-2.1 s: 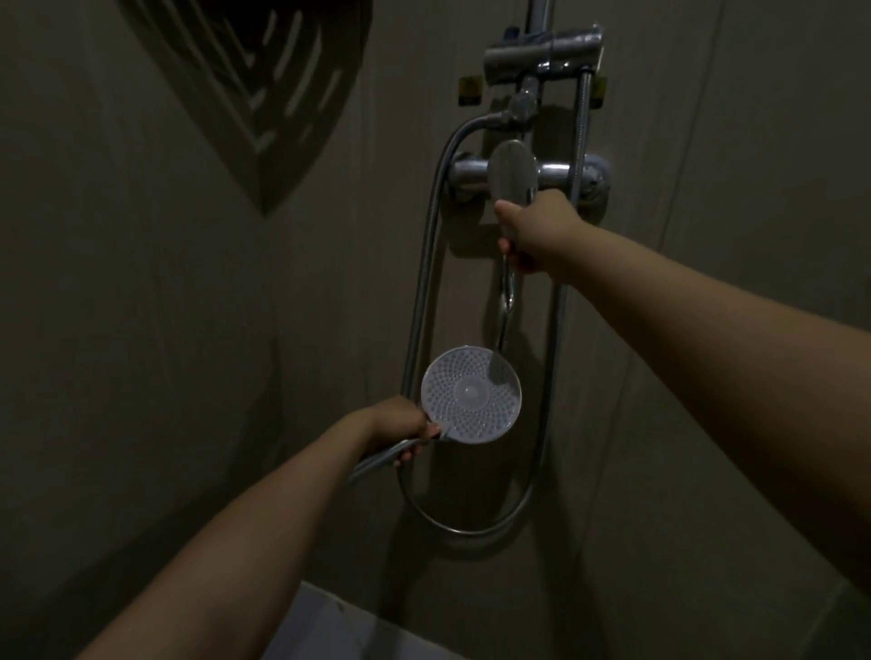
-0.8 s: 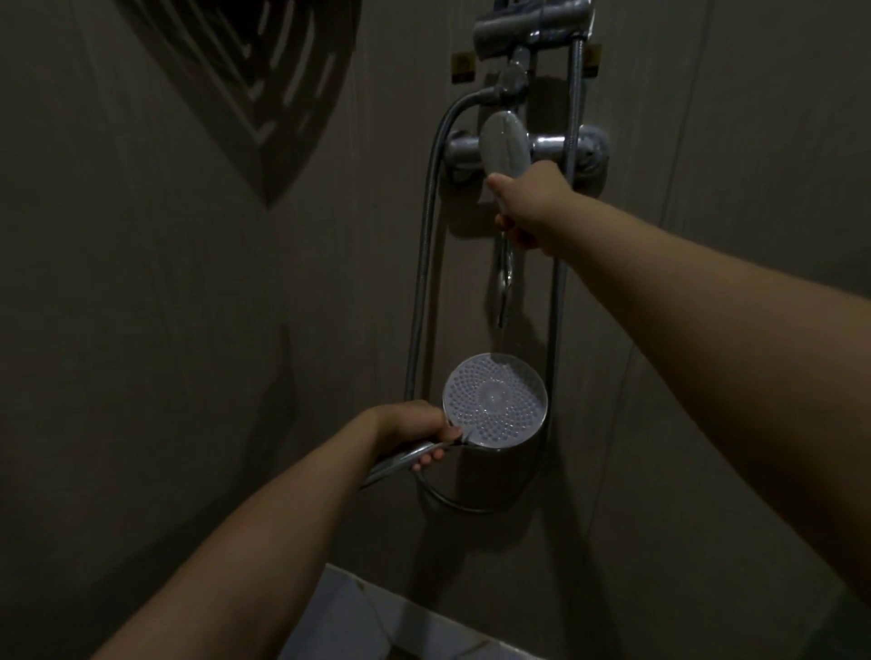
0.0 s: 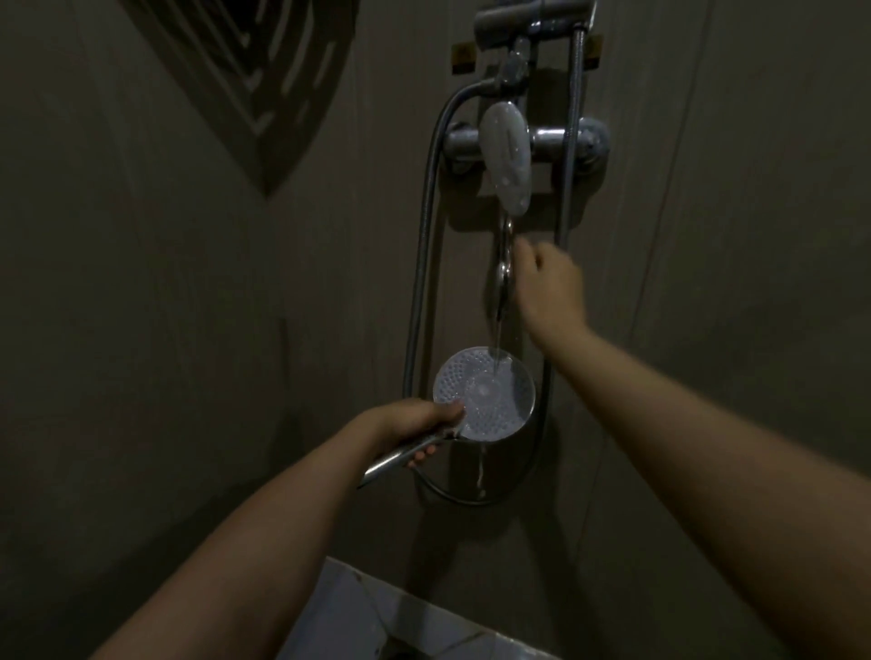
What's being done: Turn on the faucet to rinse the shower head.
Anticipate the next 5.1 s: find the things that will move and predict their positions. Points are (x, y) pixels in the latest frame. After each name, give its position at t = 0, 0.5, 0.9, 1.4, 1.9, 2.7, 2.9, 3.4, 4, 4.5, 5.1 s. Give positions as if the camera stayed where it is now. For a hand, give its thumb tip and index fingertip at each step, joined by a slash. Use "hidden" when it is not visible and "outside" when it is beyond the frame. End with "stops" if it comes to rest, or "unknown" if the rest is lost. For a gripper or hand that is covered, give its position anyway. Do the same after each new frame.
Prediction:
round chrome shower head: (478, 400) (487, 424) (462, 392) (444, 381) (466, 409) (458, 396) (458, 413) (460, 430) (431, 453) (397, 446) (487, 397)
left hand: (462, 406)/(449, 440) (482, 416)/(439, 437) (511, 423)/(502, 374) (466, 443)/(483, 399) (493, 471)/(518, 457) (458, 404)/(459, 407) (450, 400)/(448, 419) (436, 402)/(447, 429) (410, 420)/(404, 435) (483, 393)/(478, 407) (502, 404)/(503, 399)
right hand: (515, 237)/(512, 268) (495, 357)/(510, 365) (510, 362)/(518, 395) (467, 382)/(478, 381) (463, 385)/(473, 401) (469, 360)/(489, 371) (462, 378)/(482, 382) (466, 386)/(486, 401) (475, 325)/(476, 346) (471, 325)/(475, 334) (489, 329)/(491, 343)

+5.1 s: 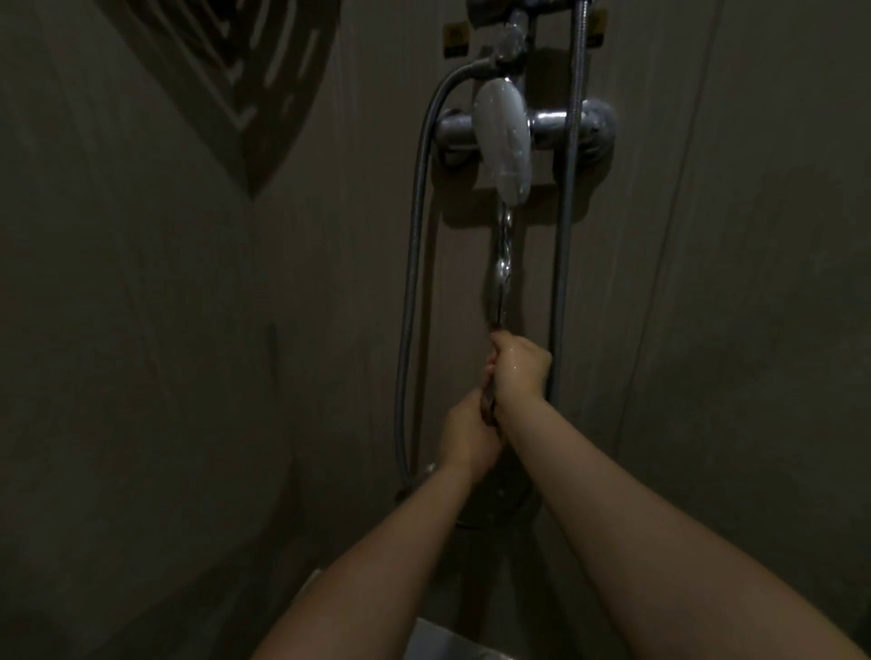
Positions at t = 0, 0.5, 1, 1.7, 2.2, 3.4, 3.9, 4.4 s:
round chrome shower head: (487, 406) (480, 413) (444, 414) (463, 417) (462, 413) (485, 413) (487, 430) (459, 442)
left hand: (504, 413)/(505, 406) (479, 428)/(460, 411) (411, 401)/(420, 427) (403, 388)/(427, 393) (430, 398)/(427, 399) (460, 419)/(452, 420) (409, 407)/(339, 407) (454, 407)/(454, 401)
right hand: (488, 331)/(490, 347) (516, 332)/(514, 353) (568, 391)/(560, 390) (485, 441)/(507, 449) (465, 436)/(469, 447) (510, 354)/(523, 373) (547, 390)/(540, 408) (479, 410)/(504, 398)

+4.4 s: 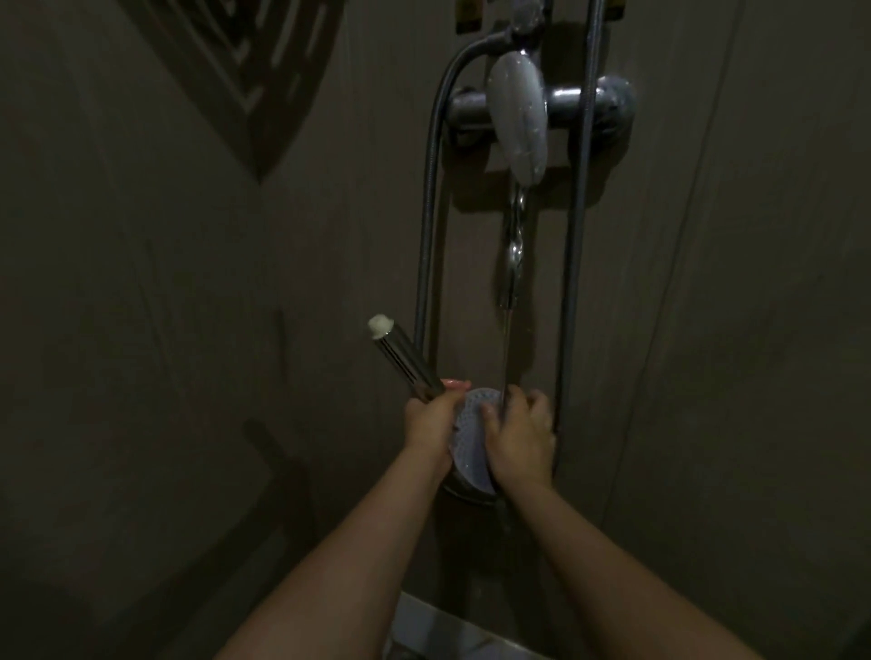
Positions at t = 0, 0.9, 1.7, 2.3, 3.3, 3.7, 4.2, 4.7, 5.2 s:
round chrome shower head: (468, 430) (490, 421) (476, 478) (460, 477) (418, 358) (401, 369) (393, 352) (394, 362) (393, 348)
left hand: (464, 394)/(463, 388) (464, 384)/(494, 404) (494, 436)/(484, 435) (483, 427)/(467, 429) (336, 397)/(309, 366) (365, 384)/(353, 394) (396, 366)/(377, 349) (400, 375)/(389, 351) (389, 362)/(380, 328)
right hand: (489, 398)/(513, 387) (517, 382)/(523, 389) (519, 416)/(532, 387) (518, 162)/(505, 182) (453, 445)/(476, 428) (443, 453)/(465, 430) (427, 420)/(453, 374) (409, 381)/(424, 327) (411, 399)/(417, 374)

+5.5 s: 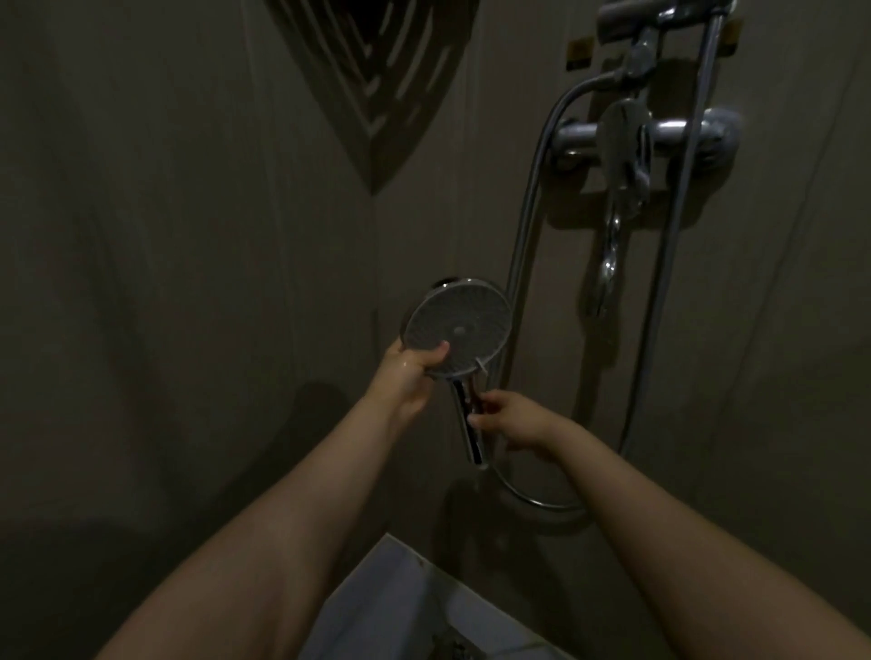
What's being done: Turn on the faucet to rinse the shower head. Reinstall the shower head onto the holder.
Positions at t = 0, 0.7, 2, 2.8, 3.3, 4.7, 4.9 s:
round chrome shower head: (460, 337) (417, 153) outside outside outside outside outside
flexible metal shower hose: (547, 506) (547, 506) (547, 506) (577, 515) (622, 492) (657, 434) (652, 409)
left hand: (447, 348)/(445, 323) (399, 151)/(397, 109) outside outside outside outside outside
right hand: (473, 418)/(471, 409) (442, 251)/(435, 242) outside (663, 117)/(659, 127) (653, 77)/(664, 104) outside outside

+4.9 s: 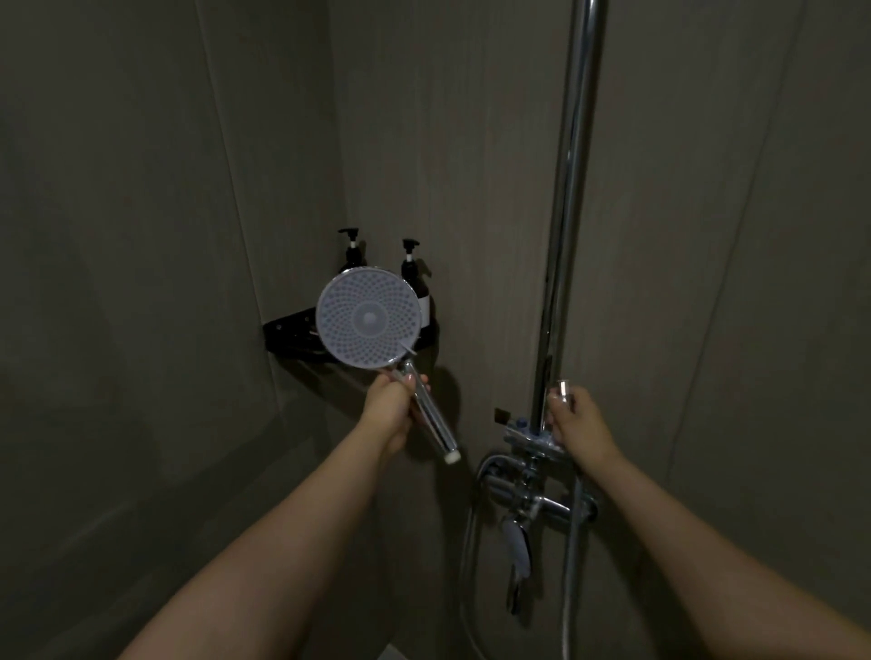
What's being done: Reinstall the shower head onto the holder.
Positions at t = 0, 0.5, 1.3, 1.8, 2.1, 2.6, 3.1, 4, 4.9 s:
round chrome shower head: (376, 327) (332, 329) (275, 345) (268, 360) (268, 369) (263, 378) (262, 372) (286, 375) (285, 381)
flexible metal shower hose: (566, 633) (546, 659) outside outside outside outside outside outside outside
left hand: (412, 379)/(416, 370) (391, 376)/(390, 360) (346, 372)/(341, 358) (344, 374)/(340, 363) (340, 382)/(337, 370) (340, 379)/(336, 366) (335, 382)/(335, 368) (356, 384)/(356, 371) (357, 388)/(358, 375)
right hand: (548, 396)/(548, 398) (476, 418)/(487, 428) (432, 416)/(436, 431) (439, 416)/(440, 416) (447, 413)/(445, 420) (442, 415)/(439, 402) (423, 425)/(435, 430) (441, 408)/(451, 430) (437, 411)/(448, 442)

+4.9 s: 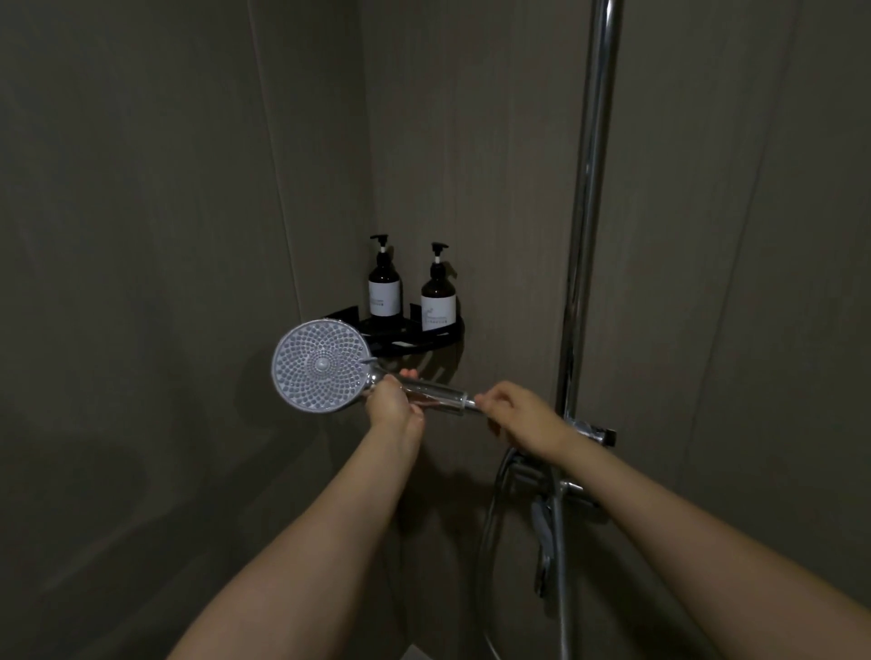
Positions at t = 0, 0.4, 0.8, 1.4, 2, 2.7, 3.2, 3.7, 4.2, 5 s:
round chrome shower head: (333, 369) (339, 367) (344, 366) (347, 358) (362, 353) (350, 365) (374, 348) (389, 343) (379, 392) (416, 423)
flexible metal shower hose: (565, 633) (573, 634) (562, 620) (573, 608) (542, 624) outside outside (532, 655) outside (490, 648)
left hand: (399, 374)/(397, 363) (404, 375)/(400, 366) (409, 378)/(405, 365) (405, 378)/(400, 369) (421, 382)/(418, 373) (432, 380)/(426, 382) (449, 368)/(446, 372) (461, 375)/(452, 379) (441, 424)/(439, 426) (465, 458)/(456, 463)
right hand: (475, 391)/(485, 418) (476, 397)/(491, 421) (481, 403)/(496, 411) (475, 419)/(490, 439) (474, 456)/(489, 448) (475, 458)/(477, 455) (485, 445)/(489, 446) (466, 487)/(472, 483) (481, 489)/(498, 505) (541, 460)/(539, 460)

